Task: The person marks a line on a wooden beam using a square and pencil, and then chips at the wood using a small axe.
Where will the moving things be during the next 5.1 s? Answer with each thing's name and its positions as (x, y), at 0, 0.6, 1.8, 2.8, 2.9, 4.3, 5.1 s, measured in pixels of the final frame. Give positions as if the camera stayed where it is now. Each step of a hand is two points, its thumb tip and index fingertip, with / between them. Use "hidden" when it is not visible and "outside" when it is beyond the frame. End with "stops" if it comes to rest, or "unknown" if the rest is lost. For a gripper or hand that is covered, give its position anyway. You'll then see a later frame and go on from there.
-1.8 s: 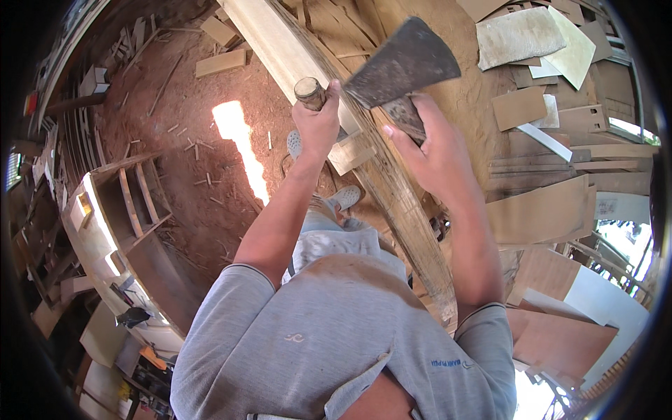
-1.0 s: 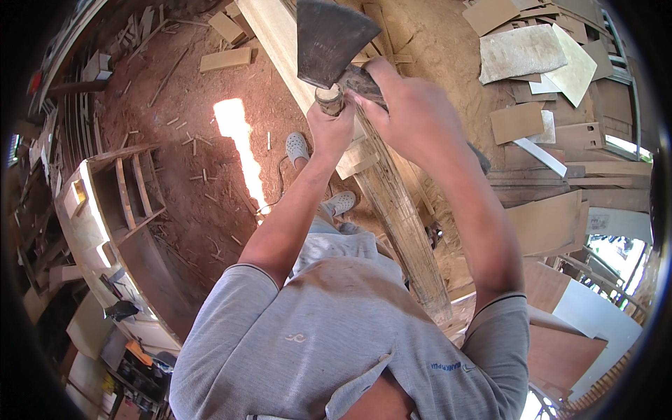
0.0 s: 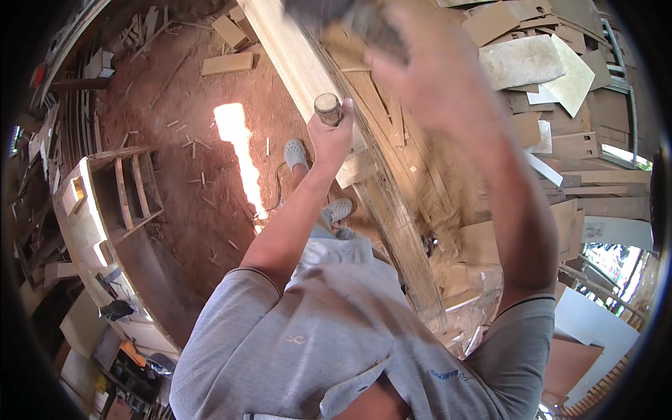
small axe with dark head and wooden handle: (357, 17) (465, 139) (336, 99) (359, 88) (367, 85) (481, 70) (362, 117)
wide chisel with wooden handle: (329, 110) (330, 112) (339, 130) (343, 123) (340, 122) (343, 121) (354, 140)
left hand: (349, 105)/(348, 117) (349, 105)/(347, 121) (357, 113)/(355, 117) (362, 120)/(358, 127) (359, 119)/(356, 128) (366, 113)/(362, 126) (372, 121)/(371, 125)
right hand: (374, 60)/(391, 31) (384, 9)/outside (380, 142)/(386, 117) (394, 135)/(396, 115) (396, 134)/(398, 114) (430, 79)/(458, 52) (407, 144)/(410, 127)

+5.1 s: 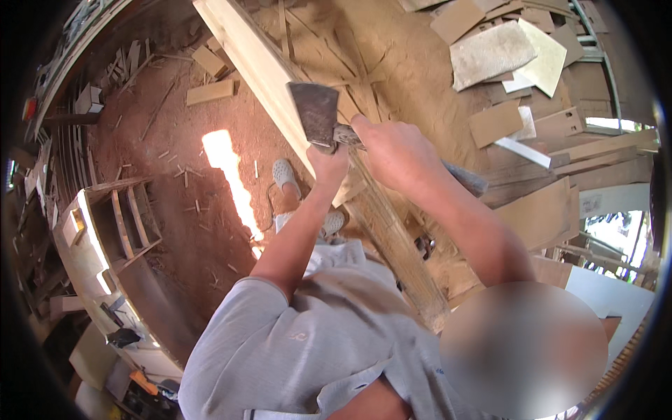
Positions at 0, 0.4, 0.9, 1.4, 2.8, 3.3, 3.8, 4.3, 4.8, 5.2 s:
small axe with dark head and wooden handle: (323, 122) (324, 127) (504, 68) (498, 84) (369, 76) (466, 128) (454, 138) (452, 141) (447, 140) (391, 92)
wide chisel with wooden handle: (327, 147) (325, 148) (316, 138) (312, 136) (326, 133) (337, 165) (355, 202) (321, 145) (329, 149) (323, 148)
left hand: (341, 127)/(341, 130) (343, 127)/(342, 134) (332, 126)/(331, 139) (329, 122)/(328, 139) (345, 124)/(343, 129) (337, 175)/(340, 147) (348, 209)/(357, 190) (349, 137)/(339, 150) (352, 137)/(345, 152) (346, 141)/(343, 143)
right hand: (369, 139)/(370, 123) (367, 134)/(375, 119) (437, 70)/(467, 60) (450, 106)/(470, 103) (393, 128)/(399, 112) (447, 158)/(457, 150) (437, 172)/(448, 168) (432, 175)/(443, 167) (429, 177)/(442, 170) (376, 141)/(397, 121)

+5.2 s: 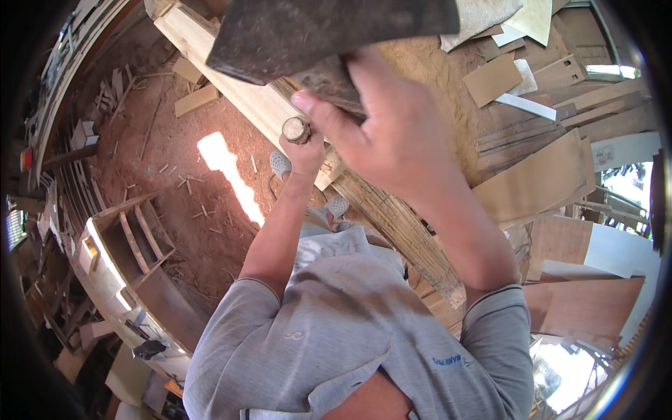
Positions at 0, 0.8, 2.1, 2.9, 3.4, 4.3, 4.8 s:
small axe with dark head and wooden handle: (320, 52) (282, 107) (423, 143) (409, 139) (402, 137) (423, 65) (426, 29)
wide chisel with wooden handle: (297, 131) (300, 130) (329, 183) (278, 140) (291, 130) (309, 133) (306, 125)
left hand: (320, 119)/(317, 122) (323, 113)/(321, 117) (324, 196)/(334, 152) (303, 126)/(297, 140) (313, 116)/(309, 130) (327, 124)/(325, 131) (324, 117)/(323, 126)
right hand: (314, 107)/(337, 82) (319, 130)/(332, 113) (412, 173)/(424, 176) (400, 174)/(411, 175) (394, 172)/(408, 168) (341, 124)/(364, 108) (315, 92)/(344, 79)

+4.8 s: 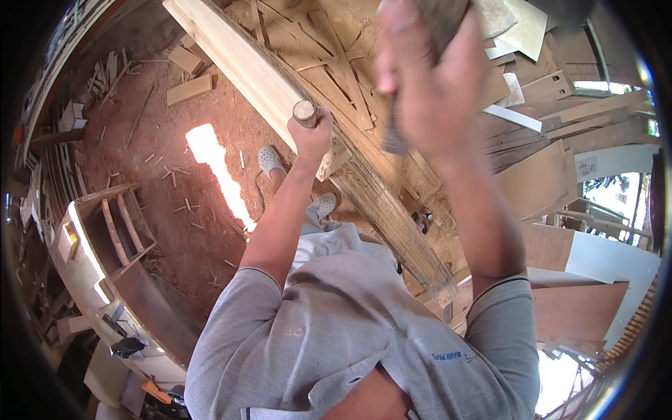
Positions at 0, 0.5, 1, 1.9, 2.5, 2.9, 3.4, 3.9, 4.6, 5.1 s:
small axe with dark head and wooden handle: (441, 23) (389, 77) (429, 131) (421, 135) (420, 139) (416, 132) (412, 126) (435, 43) (332, 73) (378, 72)
wide chisel with wooden handle: (307, 114) (294, 126) (319, 184) (321, 183) (324, 185) (293, 114) (300, 119) (304, 122) (306, 111) (304, 137)
left hand: (325, 108)/(324, 116) (279, 93)/(274, 105) (309, 188)/(321, 154) (309, 192)/(322, 158) (319, 190)/(311, 180) (319, 107)/(308, 121) (323, 108)/(316, 121) (324, 113)/(321, 119) (325, 108)/(324, 112) (286, 102)/(284, 112)
right hand: (340, 66)/(363, 60) (382, 119)/(398, 114) (416, 159)/(422, 167) (407, 165)/(411, 170) (406, 168)/(410, 176) (403, 162)/(408, 169) (400, 157)/(406, 163) (403, 83)/(419, 73) (345, 118)/(359, 104) (374, 115)/(390, 111)

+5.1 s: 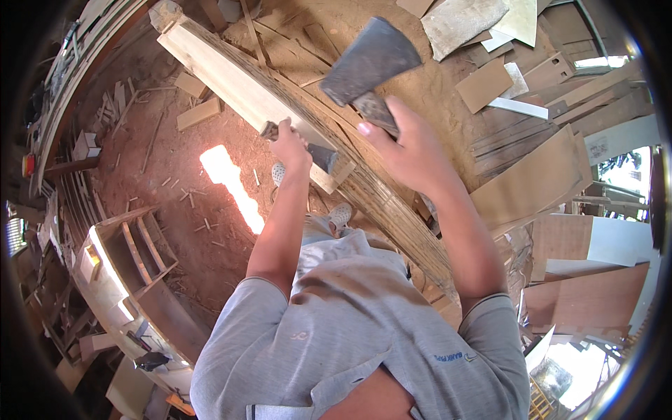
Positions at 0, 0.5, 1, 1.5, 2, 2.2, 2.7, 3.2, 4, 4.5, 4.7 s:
small axe with dark head and wooden handle: (365, 84) (423, 138) (418, 145) (413, 144) (407, 140) (406, 141) (397, 81) (338, 81) (427, 165) (422, 157) (418, 154)
wide chisel with wooden handle: (309, 150) (337, 183) (330, 192) (334, 185) (296, 133) (299, 132) (310, 134) (296, 119) (327, 195) (291, 133) (291, 132)
left hand: (289, 118)/(288, 128) (328, 190)/(340, 154) (321, 199)/(323, 170) (322, 191)/(321, 176) (316, 118)/(312, 129) (322, 120)/(318, 130) (328, 122)/(327, 130) (313, 110)/(311, 115) (315, 202)/(321, 167) (313, 120)/(306, 137) (312, 116)/(306, 131)
right hand: (365, 126)/(383, 120) (412, 168)/(419, 176) (410, 177)/(416, 182) (403, 177)/(409, 181) (395, 174)/(404, 180) (395, 176)/(402, 181) (384, 130)/(404, 123) (355, 128)/(368, 112) (415, 189)/(420, 196) (410, 184)/(413, 191) (406, 182)/(411, 189)

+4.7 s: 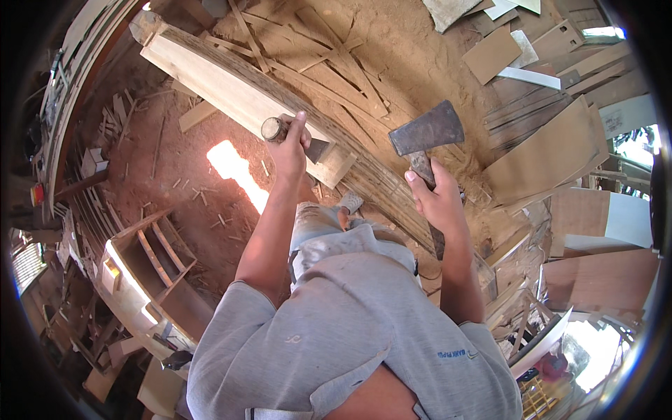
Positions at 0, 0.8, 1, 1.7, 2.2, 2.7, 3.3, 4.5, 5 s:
small axe with dark head and wooden handle: (420, 142) (408, 50) (315, 129) (272, 86) (314, 108) (351, 81) (316, 47) (293, 120) (302, 85)
wide chisel with wooden handle: (281, 132) (303, 139) (303, 140) (283, 126) (293, 139) (282, 128) (285, 130) (292, 147) (297, 139)
left hand: (300, 112)/(297, 129) (320, 122)/(317, 132) (320, 122)/(318, 127) (306, 113)/(305, 113) (276, 112)/(276, 121) (299, 114)/(299, 120) (305, 115)/(304, 122) (311, 135)/(309, 133) (311, 128)/(309, 132)
right hand: (409, 174)/(415, 180) (374, 112)/(404, 96) (341, 138)/(356, 119) (313, 133)/(324, 111) (343, 148)/(355, 129) (358, 125)/(377, 111) (327, 110)/(351, 82) (307, 153)/(320, 127) (310, 141)/(325, 120)

